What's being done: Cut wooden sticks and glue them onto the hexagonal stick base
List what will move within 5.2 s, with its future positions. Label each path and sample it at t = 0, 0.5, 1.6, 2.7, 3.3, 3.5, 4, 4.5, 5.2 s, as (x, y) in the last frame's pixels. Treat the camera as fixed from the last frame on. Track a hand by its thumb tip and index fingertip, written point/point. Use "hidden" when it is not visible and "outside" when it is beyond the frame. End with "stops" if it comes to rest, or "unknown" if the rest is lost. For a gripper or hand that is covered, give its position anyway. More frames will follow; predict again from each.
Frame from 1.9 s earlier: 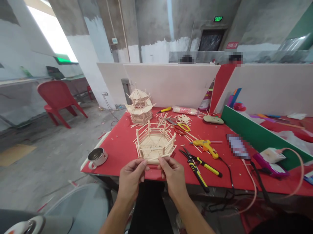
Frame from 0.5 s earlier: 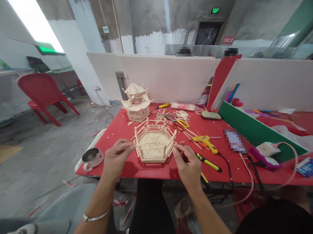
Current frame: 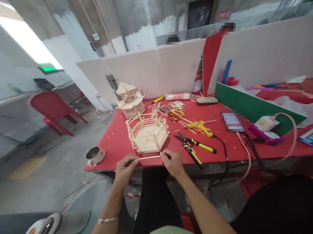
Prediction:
yellow hot glue gun: (199, 127) (199, 127) (199, 127) (199, 127) (199, 127) (199, 127) (198, 126) (190, 137) (158, 155)
thin wooden stick: (150, 157) (157, 143) (144, 137) (146, 138) (149, 142) (145, 143) (140, 144) stops
thin wooden stick: (149, 158) (149, 161) (135, 154) stops
left hand: (139, 160)/(139, 162) (143, 165)/(141, 165) (125, 155)/(127, 153) (141, 160)/(141, 161) (148, 144)/(150, 151) (145, 142)/(146, 147) (143, 141)/(146, 144) stops
right hand: (162, 151)/(164, 161) (163, 153)/(162, 154) (145, 138)/(145, 143) (146, 137)/(146, 142) (149, 142)/(150, 156) (154, 146)/(152, 152) (203, 131)/(205, 132) (190, 146)/(195, 146) (167, 165)/(161, 151)

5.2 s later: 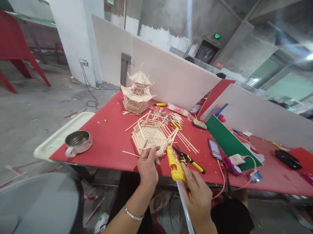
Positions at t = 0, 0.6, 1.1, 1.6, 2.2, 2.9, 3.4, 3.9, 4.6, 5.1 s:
yellow hot glue gun: (175, 165) (173, 165) (172, 165) (173, 165) (173, 165) (161, 159) (164, 156) (165, 151) (167, 148) (166, 145)
thin wooden stick: (156, 146) (156, 146) (156, 146) (156, 146) (156, 145) (147, 147) (150, 146) stops
right hand: (182, 178)/(183, 163) (180, 177)/(182, 164) (179, 177)/(181, 164) (179, 177)/(182, 164) (179, 177)/(181, 164) (166, 171)/(167, 157) (166, 166)/(164, 158) (168, 163)/(168, 153) (170, 161)/(170, 151) (171, 156)/(170, 150)

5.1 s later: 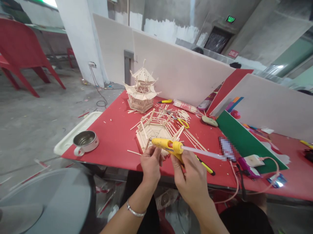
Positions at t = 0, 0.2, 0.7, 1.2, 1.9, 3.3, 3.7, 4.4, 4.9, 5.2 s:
yellow hot glue gun: (169, 146) (168, 139) (187, 133) (195, 134) (195, 135) (196, 136) (193, 135) (176, 134) (207, 134) (207, 143)
thin wooden stick: (155, 146) (156, 145) (160, 143) (161, 143) (161, 143) (162, 144) (164, 145) (162, 145) (163, 146) (161, 144)
left hand: (162, 145)/(159, 153) (162, 144)/(160, 149) (161, 142)/(161, 148) (162, 142)/(161, 150) (162, 143)/(161, 152) (162, 144)/(162, 151) (166, 145)/(166, 151) (167, 146)/(166, 150) (165, 145)/(164, 152) (164, 143)/(163, 149)
right hand: (174, 157)/(173, 151) (175, 149)/(174, 141) (186, 141)/(195, 133) (200, 142)/(203, 135) (200, 143)/(203, 137) (204, 143)/(206, 139) (201, 142)/(203, 135) (186, 140)/(184, 132) (203, 144)/(209, 141) (206, 148)/(208, 152)

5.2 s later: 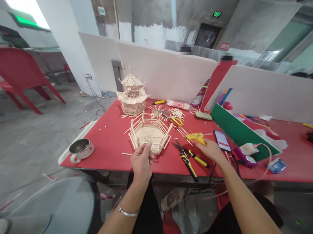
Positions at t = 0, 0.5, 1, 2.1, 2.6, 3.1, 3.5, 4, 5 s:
left hand: (151, 143)/(152, 148) (151, 142)/(152, 148) (151, 141)/(151, 151) (151, 140)/(151, 147) (152, 139)/(151, 148) (152, 140)/(151, 148) (152, 140)/(151, 148) (152, 140)/(151, 148) (144, 147)/(137, 146)
right hand: (197, 143)/(200, 146) (169, 156)/(166, 156) (154, 143)/(152, 149) (154, 141)/(153, 149) stops

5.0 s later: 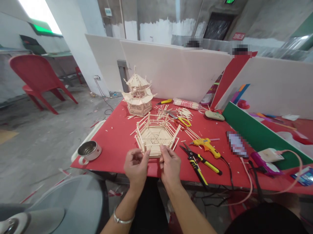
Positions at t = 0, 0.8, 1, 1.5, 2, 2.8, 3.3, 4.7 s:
left hand: (149, 151)/(143, 149) (148, 148)/(145, 139) (148, 147)/(142, 136) (147, 147)/(142, 136) (147, 146)/(143, 137) (147, 147)/(143, 137) (147, 147)/(143, 137) (161, 170)/(161, 166)
right hand: (162, 145)/(160, 151) (159, 146)/(160, 151) (159, 146)/(160, 150) (160, 145)/(160, 151) (160, 145)/(160, 152) (160, 146)/(160, 152) (160, 147)/(159, 151) (166, 173)/(162, 177)

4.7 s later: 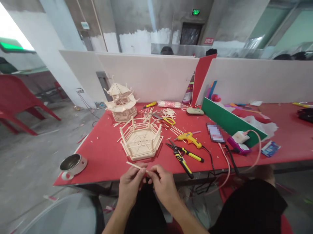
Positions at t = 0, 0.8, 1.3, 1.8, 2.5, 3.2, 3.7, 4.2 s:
thin wooden stick: (138, 167) (163, 157) (159, 166) (142, 159) (140, 155) (140, 154) (159, 155) (151, 156)
left hand: (146, 169)/(147, 166) (170, 163)/(166, 159) (161, 162)/(158, 163) (144, 151)/(142, 152) (139, 147)/(139, 147) (141, 148)/(140, 149) (162, 155)/(157, 154) (153, 155)/(150, 162)
right hand: (150, 170)/(147, 176) (196, 144)/(194, 140) (193, 142)/(190, 140) (192, 143)/(191, 140) (192, 143)/(192, 139) (191, 144)/(192, 139) (178, 166)/(184, 150) (169, 158)/(167, 154)

